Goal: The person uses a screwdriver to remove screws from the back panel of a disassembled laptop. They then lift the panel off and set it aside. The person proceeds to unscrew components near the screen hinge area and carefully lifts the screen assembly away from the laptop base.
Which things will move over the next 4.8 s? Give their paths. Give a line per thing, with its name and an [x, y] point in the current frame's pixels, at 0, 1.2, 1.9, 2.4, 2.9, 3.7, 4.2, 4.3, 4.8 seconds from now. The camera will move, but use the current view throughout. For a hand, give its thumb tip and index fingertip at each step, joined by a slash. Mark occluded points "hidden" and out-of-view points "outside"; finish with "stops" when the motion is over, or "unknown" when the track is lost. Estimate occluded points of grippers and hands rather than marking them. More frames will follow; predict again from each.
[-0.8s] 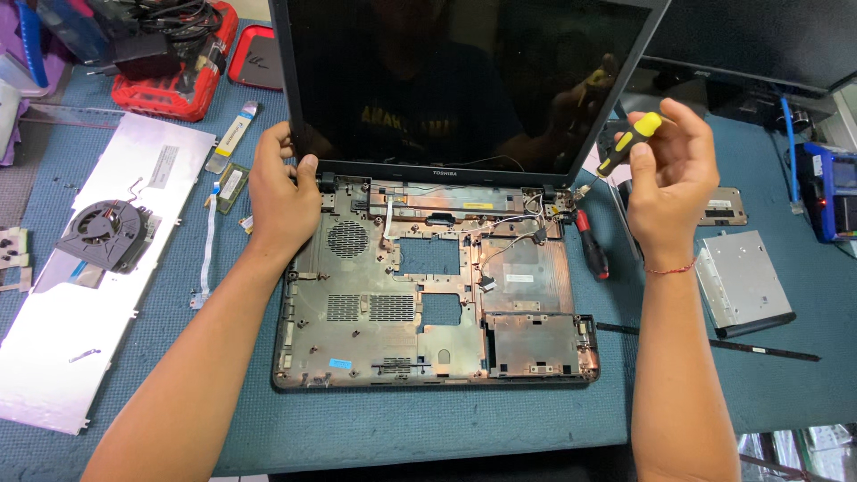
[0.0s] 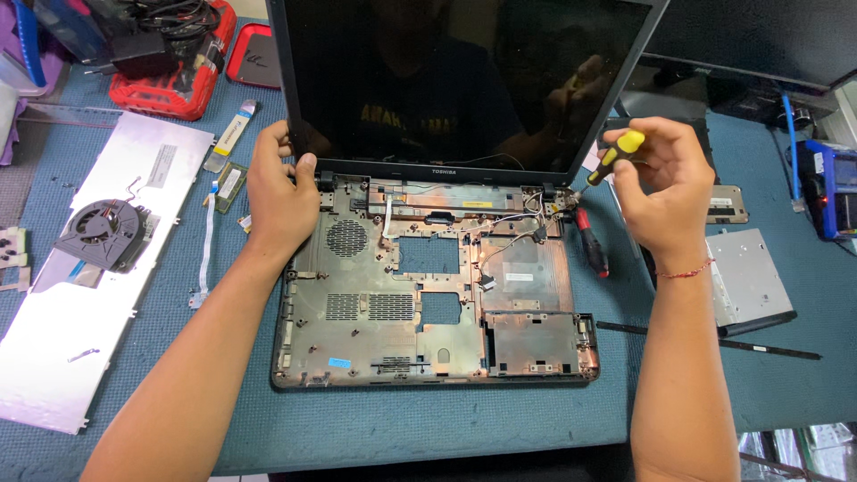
yellow and black screwdriver: [609, 161] [618, 164] [620, 156] [621, 152] [617, 146] [496, 189] [482, 195] [474, 203] [575, 179]
left hand: [307, 167]/[301, 133] [308, 166]/[299, 132] [313, 168]/[303, 130] [315, 169]/[304, 131] [319, 169]/[294, 123] [415, 227]/[408, 225] [423, 237]/[413, 233] [426, 244]/[415, 236] [341, 170]/[285, 125]
right hand: [617, 168]/[632, 136] [609, 157]/[632, 135] [632, 148]/[665, 111] [620, 152]/[656, 111] [636, 144]/[673, 109] [521, 187]/[539, 152] [506, 199]/[528, 160] [499, 203]/[522, 164] [607, 150]/[600, 131]

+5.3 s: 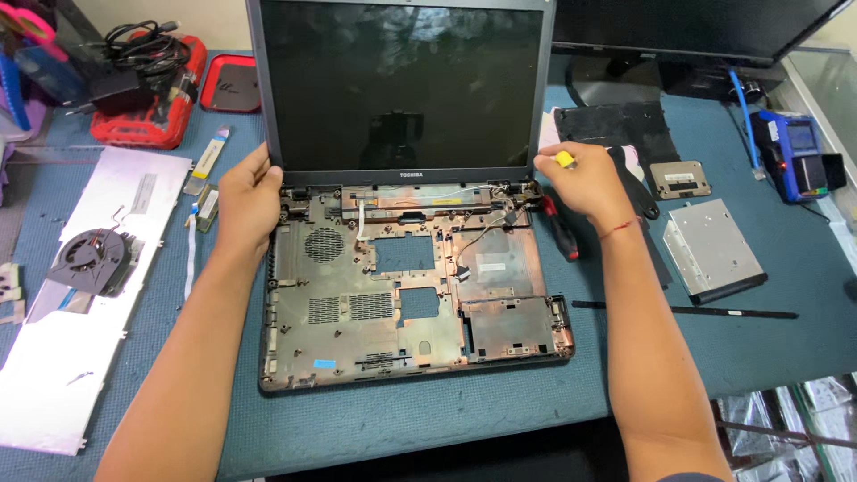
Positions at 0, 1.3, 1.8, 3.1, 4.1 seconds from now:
yellow and black screwdriver: [564, 159] [579, 149] [596, 143] [628, 132] [656, 127]
Toshiba laptop screen assembly: [403, 86] [425, 54] [417, 56] [454, 92] [504, 62]
left hand: [283, 168]/[276, 140] [270, 165]/[256, 126] [252, 163]/[243, 132] [274, 163]/[280, 135] [296, 197]/[272, 207]
right hand: [538, 167]/[542, 159] [564, 141]/[570, 132] [574, 129]/[577, 133] [592, 140]/[592, 128] [637, 123]/[632, 131]

